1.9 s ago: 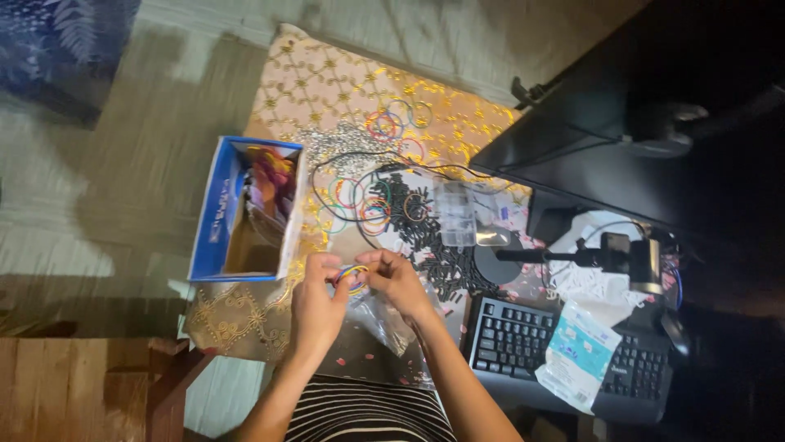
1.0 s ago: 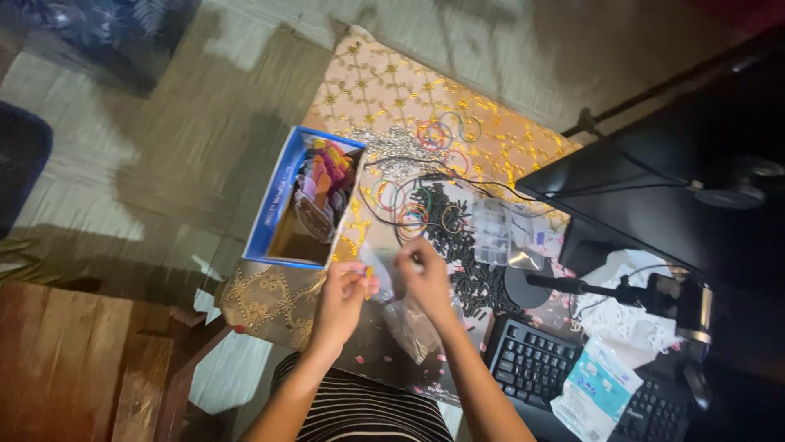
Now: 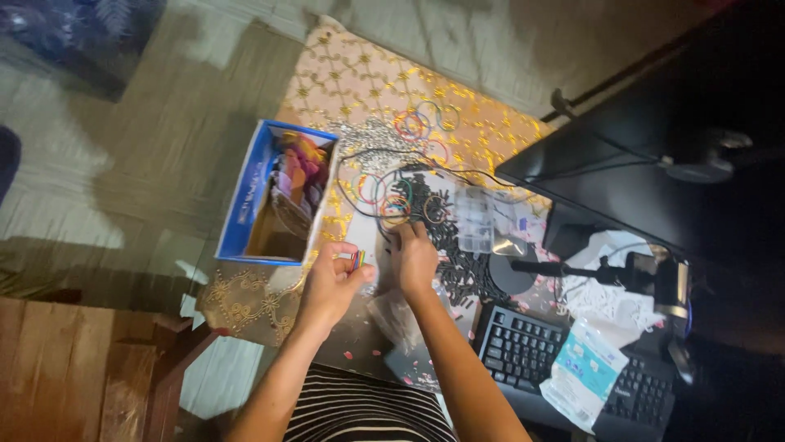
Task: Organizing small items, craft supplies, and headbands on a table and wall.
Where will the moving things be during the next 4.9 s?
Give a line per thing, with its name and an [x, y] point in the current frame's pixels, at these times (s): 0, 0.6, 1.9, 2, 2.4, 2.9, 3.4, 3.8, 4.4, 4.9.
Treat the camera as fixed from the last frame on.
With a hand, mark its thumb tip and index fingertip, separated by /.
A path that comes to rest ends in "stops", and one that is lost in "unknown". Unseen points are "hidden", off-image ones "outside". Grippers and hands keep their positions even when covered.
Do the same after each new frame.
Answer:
bunch of colorful rubber bands: [356, 260] [356, 260] [353, 271] [353, 271] [355, 271] [387, 277] [376, 262] [377, 255] [370, 257] [364, 259]
orange rubber band: [434, 207] [434, 207] [434, 207] [434, 207] [434, 207] [434, 207] [434, 207] [434, 207] [430, 213] [441, 226]
left hand: [368, 269]/[352, 250] [369, 269]/[355, 252] [366, 281]/[352, 254] [363, 278]/[350, 253] [368, 278]/[355, 254] [389, 264]/[383, 249] [388, 274]/[381, 252] [386, 263]/[378, 247] [377, 264]/[370, 249] [368, 266]/[364, 251]
right hand: [398, 239]/[395, 229] [402, 237]/[405, 233] [397, 238]/[400, 231] [392, 236]/[394, 234] [396, 247]/[399, 240] [409, 280]/[410, 281] [413, 264]/[412, 264] [427, 243]/[434, 231] [428, 230]/[428, 225] [446, 226]/[449, 227]

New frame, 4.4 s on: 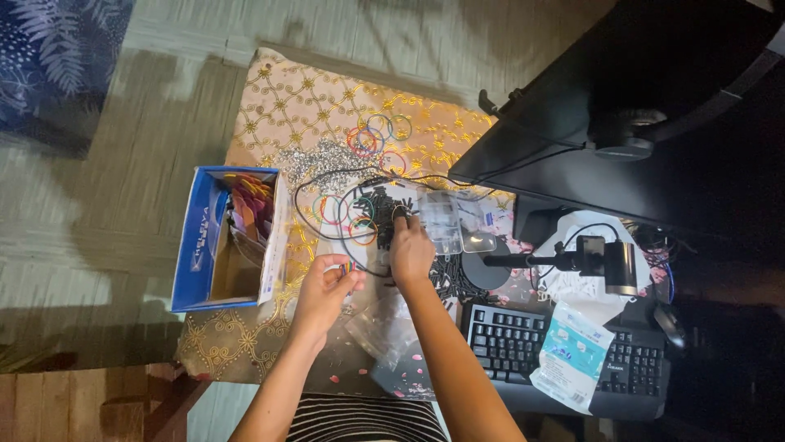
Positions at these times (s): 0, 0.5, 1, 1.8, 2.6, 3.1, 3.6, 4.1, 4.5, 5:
bunch of colorful rubber bands: [347, 269] [342, 272] [357, 274] [331, 282] [338, 274] [327, 283] [325, 286] [341, 280] [330, 282] [332, 282]
orange rubber band: [401, 216] [413, 227] [372, 283] hidden hidden hidden hidden hidden hidden hidden
green rubber band: [364, 209] [364, 209] [364, 209] hidden [367, 270] hidden hidden hidden hidden hidden
left hand: [355, 275]/[347, 261] [347, 279]/[341, 264] [360, 271]/[353, 261] [346, 285]/[336, 272] [353, 273]/[343, 261] [342, 285]/[329, 273] [341, 287]/[328, 274] [349, 283]/[338, 269] [341, 286]/[331, 274] [342, 285]/[332, 272]
right hand: [402, 233]/[401, 228] [418, 227]/[421, 227] [381, 277]/[380, 283] [373, 230]/[363, 214] [391, 267]/[386, 264] [378, 240]/[380, 239] [399, 224]/[405, 223] [354, 281]/[356, 279] [384, 243]/[383, 238] [384, 242]/[387, 243]

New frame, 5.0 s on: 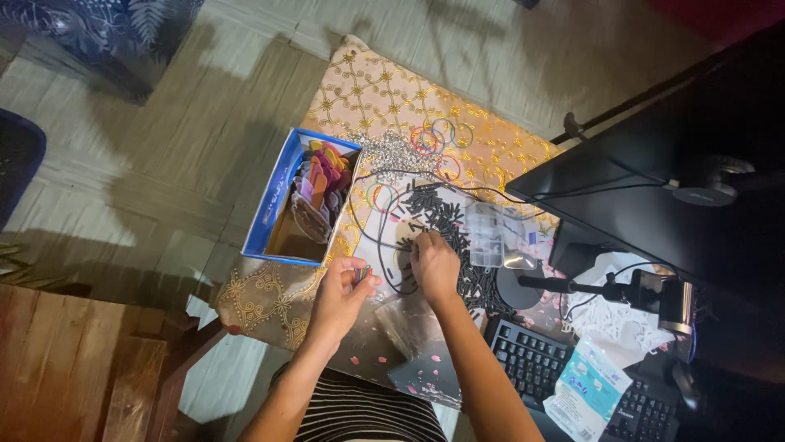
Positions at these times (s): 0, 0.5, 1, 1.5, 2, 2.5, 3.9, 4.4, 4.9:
bunch of colorful rubber bands: [362, 275] [368, 268] [371, 265] [359, 266] [357, 269] [354, 269] [355, 268] [388, 271] [369, 232]
yellow rubber band: hidden [429, 251] [387, 281] hidden hidden hidden hidden hidden hidden
red rubber band: [385, 199] [385, 199] [385, 199] [385, 199] [381, 230] [377, 261] hidden hidden hidden
left hand: [371, 280]/[362, 265] [375, 275]/[370, 263] [383, 270]/[373, 255] [368, 269]/[359, 256] [366, 272]/[359, 260] [366, 263]/[361, 255] [364, 272]/[356, 259] [378, 256]/[383, 250] [382, 238]/[372, 222]
right hand: [416, 246]/[419, 246] [440, 245]/[441, 246] [392, 265]/[393, 266] [379, 208]/[379, 204] [377, 203]/[379, 200] [411, 248]/[412, 252] [375, 210]/[377, 211] [416, 271]/[414, 270] [413, 240]/[408, 236]

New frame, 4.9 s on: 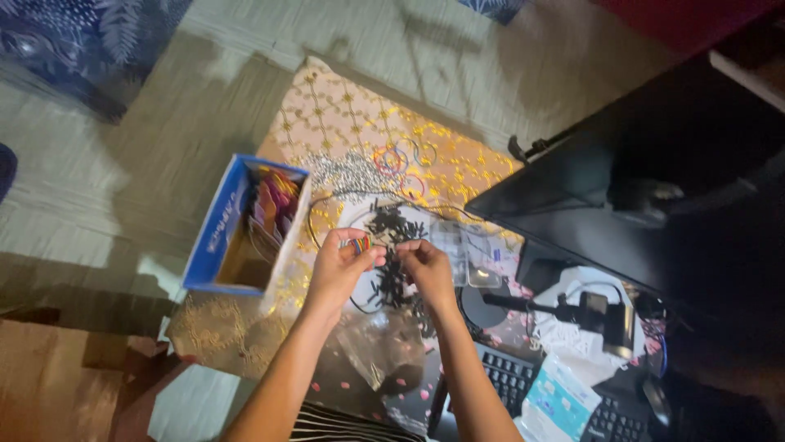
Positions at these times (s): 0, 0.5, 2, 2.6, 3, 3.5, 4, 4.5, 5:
bunch of colorful rubber bands: [362, 246] [356, 233] [344, 236] [369, 258] [375, 260] [348, 237] [340, 237] [342, 241] [359, 246]
blue rubber band: [406, 151] [406, 151] [406, 151] [406, 151] [406, 151] [406, 151] [403, 179] [400, 206] [397, 234]
left hand: [375, 252]/[365, 236] [371, 235]/[361, 222] [359, 230]/[345, 224] [369, 243]/[360, 236] [380, 247]/[371, 236] [363, 235]/[352, 229] [354, 231]/[343, 225] [358, 234]/[348, 228] [361, 238]/[355, 230]
right hand: [404, 253]/[399, 249] [405, 207]/[405, 202] [389, 188]/[388, 187] [401, 244]/[399, 242] [403, 244]/[398, 243] [404, 206]/[404, 204] [388, 170]/[392, 166] [405, 192]/[413, 195] [415, 234]/[415, 238]

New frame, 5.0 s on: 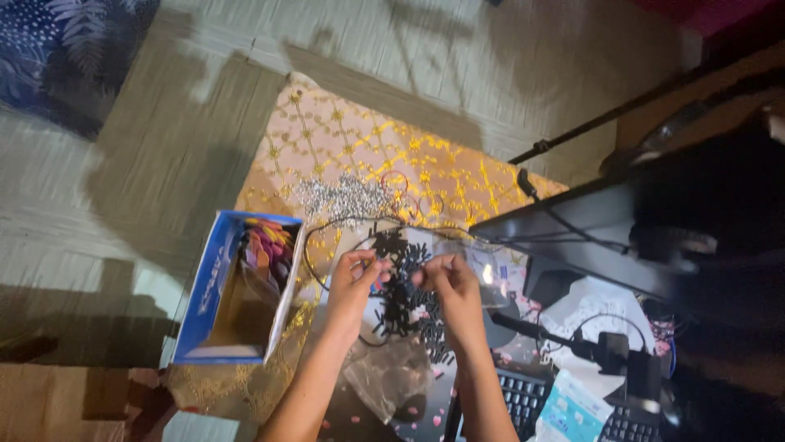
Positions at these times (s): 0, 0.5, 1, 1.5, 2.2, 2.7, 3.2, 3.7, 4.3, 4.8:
bunch of colorful rubber bands: [374, 273] [402, 296] [391, 279] [389, 277] [403, 278] [373, 259] [364, 260] [392, 290] [379, 272] [378, 266]
blue rubber band: [418, 273] [420, 294] hidden hidden hidden hidden hidden hidden hidden hidden
yellow rubber band: [433, 185] [433, 185] [433, 185] [428, 224] [422, 274] hidden hidden hidden hidden hidden
left hand: [377, 265]/[370, 255] [407, 278]/[403, 268] [396, 265]/[389, 256] [395, 265]/[388, 255] [402, 262]/[396, 255] [387, 265]/[372, 248] [377, 265]/[359, 246] [393, 261]/[398, 259] [378, 258]/[374, 249] [365, 254]/[372, 244]
right hand: [434, 264]/[433, 267] [432, 284]/[426, 287] [452, 229]/[457, 226] [437, 234]/[450, 226] [422, 269]/[419, 274] [433, 226]/[436, 223] [431, 224]/[439, 226] [429, 280]/[428, 280] [429, 222]/[428, 217] [420, 220]/[424, 224]

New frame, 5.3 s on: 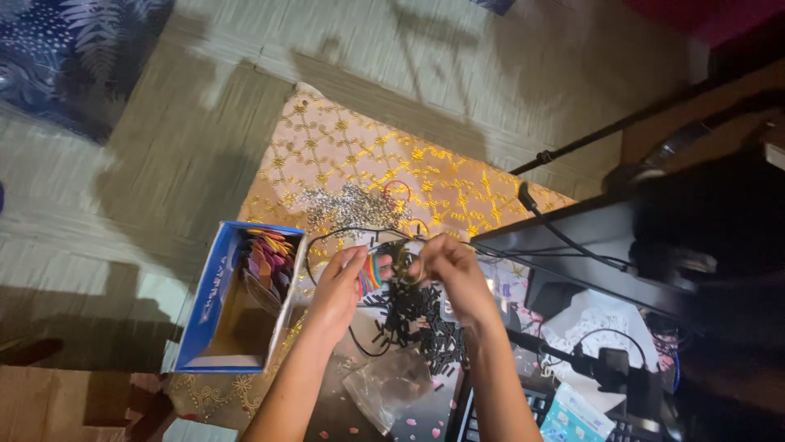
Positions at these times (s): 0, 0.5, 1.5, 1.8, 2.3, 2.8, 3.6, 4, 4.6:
bunch of colorful rubber bands: [370, 274] [393, 280] [365, 276] [366, 282] [361, 265] [353, 266] [393, 279] [402, 285] [512, 375]
red rubber band: [396, 193] [396, 193] [396, 193] [396, 193] [396, 193] [393, 188] [423, 271] [431, 287] hidden
left hand: [361, 254]/[367, 251] [363, 245]/[390, 256] [356, 254]/[364, 250] [362, 258]/[368, 256] [368, 261]/[363, 250] [358, 258]/[350, 247] [381, 254]/[396, 257] [398, 272]/[398, 261] [505, 393]/[517, 354]
right hand: [429, 256]/[426, 256] [426, 276]/[424, 278] [419, 229]/[428, 235] [409, 262]/[407, 267] [399, 258]/[394, 255] [389, 205]/[391, 204] [428, 277]/[424, 277] [432, 283]/[424, 275] [524, 385]/[530, 350]

